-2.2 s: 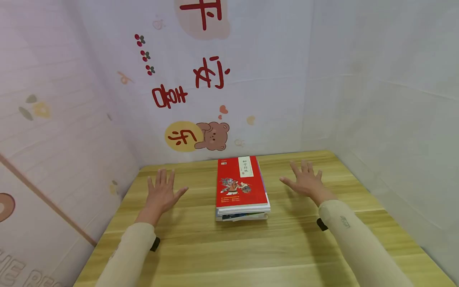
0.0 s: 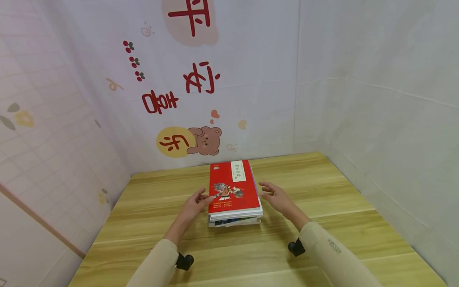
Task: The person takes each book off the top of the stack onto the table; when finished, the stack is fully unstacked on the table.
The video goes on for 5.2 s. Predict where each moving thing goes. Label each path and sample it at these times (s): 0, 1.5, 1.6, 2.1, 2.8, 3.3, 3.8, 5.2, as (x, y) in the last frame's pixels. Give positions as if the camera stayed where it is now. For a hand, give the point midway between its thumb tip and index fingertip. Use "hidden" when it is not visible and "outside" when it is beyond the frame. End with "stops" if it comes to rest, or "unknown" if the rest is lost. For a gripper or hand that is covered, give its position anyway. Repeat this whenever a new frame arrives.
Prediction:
red book: (234, 186) (234, 186) (234, 186) (232, 185) (224, 190) (223, 190) (216, 189) (159, 183)
left hand: (208, 194) (213, 200) (213, 200) (211, 198) (202, 200) (200, 204) (191, 203) (134, 196)
right hand: (260, 189) (257, 197) stops

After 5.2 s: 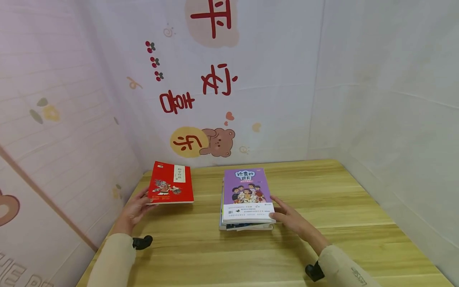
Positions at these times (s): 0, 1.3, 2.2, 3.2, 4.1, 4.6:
red book: (171, 183) (162, 188) stops
left hand: (147, 194) (140, 188) (177, 183) (215, 202) (227, 212) (226, 211)

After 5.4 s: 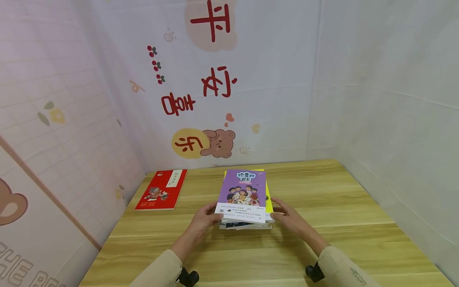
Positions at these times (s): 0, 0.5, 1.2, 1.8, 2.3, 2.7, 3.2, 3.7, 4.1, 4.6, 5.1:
purple book: (242, 195) (242, 196) (241, 196) (239, 197) (234, 194) (223, 187) (203, 178) (195, 177) (201, 182) stops
left hand: (220, 211) (221, 210) (218, 210) (214, 209) (210, 208) (200, 202) (181, 193) (175, 190) (181, 192) stops

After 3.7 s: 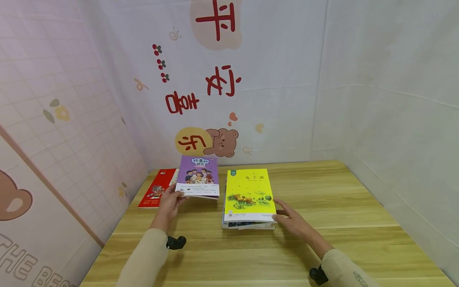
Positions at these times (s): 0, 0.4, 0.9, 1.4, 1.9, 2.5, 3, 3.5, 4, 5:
purple book: (198, 176) (204, 181) stops
left hand: (178, 188) (184, 190) (186, 191) (187, 190) (193, 184) (194, 179) (209, 183) (218, 200) (227, 208) (230, 212)

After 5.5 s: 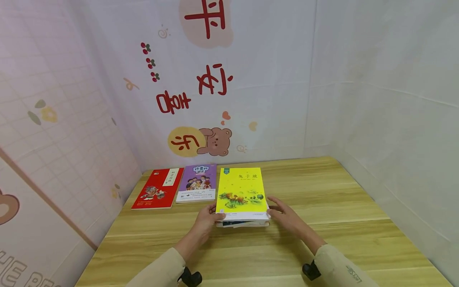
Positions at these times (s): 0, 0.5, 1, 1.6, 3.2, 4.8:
yellow book: (242, 193) (233, 196) (227, 198) (220, 198) (161, 217) (137, 242)
left hand: (221, 211) (210, 212) (205, 213) (196, 213) (130, 236) (109, 247)

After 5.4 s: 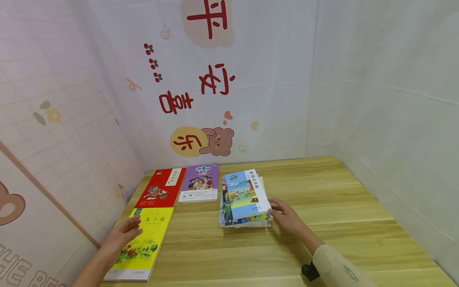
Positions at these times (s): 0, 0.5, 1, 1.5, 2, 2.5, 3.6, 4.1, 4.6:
light blue and white book: (246, 194) (246, 194) (246, 194) (243, 194) (241, 195) (238, 196) (239, 196) (237, 195) (232, 193)
left hand: (138, 224) (171, 212) (207, 203) (225, 208) (227, 209) (222, 210) (222, 210) (221, 210) (215, 208)

